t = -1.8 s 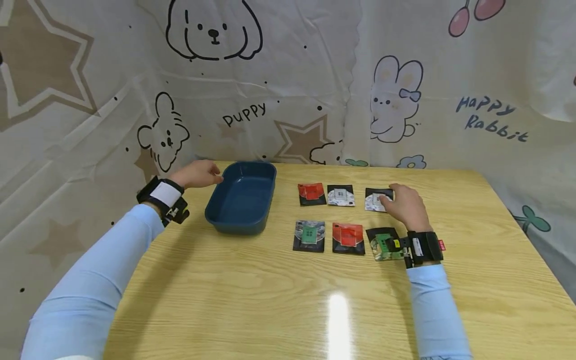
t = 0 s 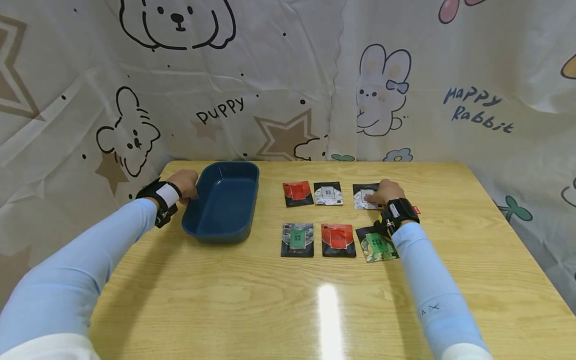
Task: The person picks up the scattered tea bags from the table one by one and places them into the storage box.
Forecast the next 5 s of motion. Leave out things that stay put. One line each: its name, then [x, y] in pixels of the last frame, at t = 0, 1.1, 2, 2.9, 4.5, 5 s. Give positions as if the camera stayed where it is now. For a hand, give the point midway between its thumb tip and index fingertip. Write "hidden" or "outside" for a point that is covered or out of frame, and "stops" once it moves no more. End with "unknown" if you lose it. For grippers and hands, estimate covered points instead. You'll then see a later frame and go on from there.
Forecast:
white and black tea bag: [365, 197] [369, 192] [364, 184] [353, 181] [322, 174] [309, 176]
right hand: [363, 199] [365, 194] [358, 186] [348, 183] [322, 176] [311, 177]

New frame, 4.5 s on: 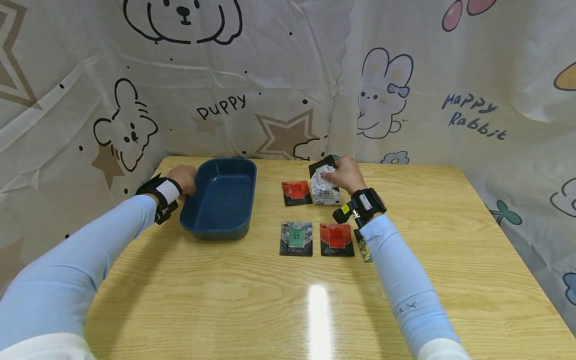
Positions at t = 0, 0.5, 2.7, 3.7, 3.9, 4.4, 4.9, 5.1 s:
white and black tea bag: [323, 174] [310, 176] [280, 175] [260, 179] [256, 180] [245, 182] [237, 185] [237, 185]
right hand: [323, 176] [311, 177] [280, 176] [255, 179] [254, 181] [242, 183] [237, 184] [236, 184]

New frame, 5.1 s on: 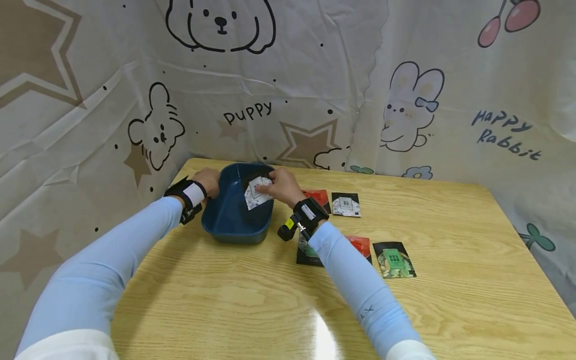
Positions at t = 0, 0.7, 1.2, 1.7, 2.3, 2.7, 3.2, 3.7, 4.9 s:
white and black tea bag: [258, 189] [253, 207] stops
right hand: [259, 188] [266, 183] [291, 180] [324, 182] [338, 189] [345, 192] [347, 195] [340, 204] [346, 191]

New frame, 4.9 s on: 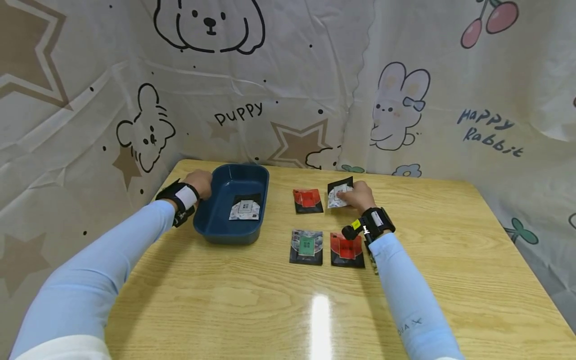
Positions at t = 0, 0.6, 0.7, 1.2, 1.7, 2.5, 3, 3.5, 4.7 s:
white and black tea bag: [339, 193] [335, 192] [333, 191] [325, 187] [316, 186] [307, 184] [300, 183] [293, 183] [275, 184]
right hand: [338, 190] [333, 189] [332, 188] [323, 185] [315, 183] [306, 180] [296, 180] [287, 183] [268, 184]

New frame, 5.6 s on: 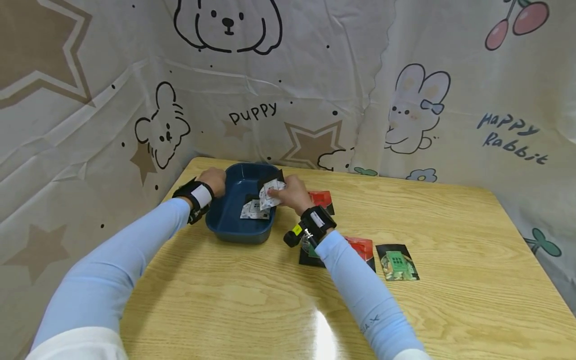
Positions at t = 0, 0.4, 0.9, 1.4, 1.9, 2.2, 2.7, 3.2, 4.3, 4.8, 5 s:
white and black tea bag: [272, 191] [265, 193] [259, 197] [252, 208] [246, 218] stops
right hand: [266, 191] [262, 189] [255, 193] [253, 195] [265, 191] [270, 191] [283, 192] [296, 195] [318, 196] [317, 200] [314, 200]

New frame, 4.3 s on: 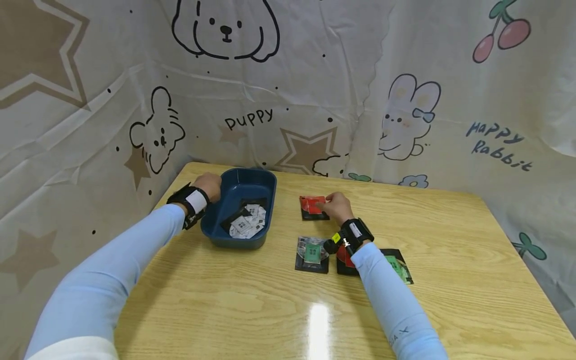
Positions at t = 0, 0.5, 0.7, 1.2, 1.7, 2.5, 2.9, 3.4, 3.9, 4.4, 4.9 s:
red and black tea bag: [314, 207] [314, 207] [309, 206] [310, 206] [311, 204] [320, 202] [320, 201] [316, 198] [311, 195] [303, 194] [297, 194]
right hand: [314, 201] [312, 205] [310, 204] [310, 203] [314, 201] [317, 200] [317, 200] [313, 197] [306, 193] [300, 191] [295, 191]

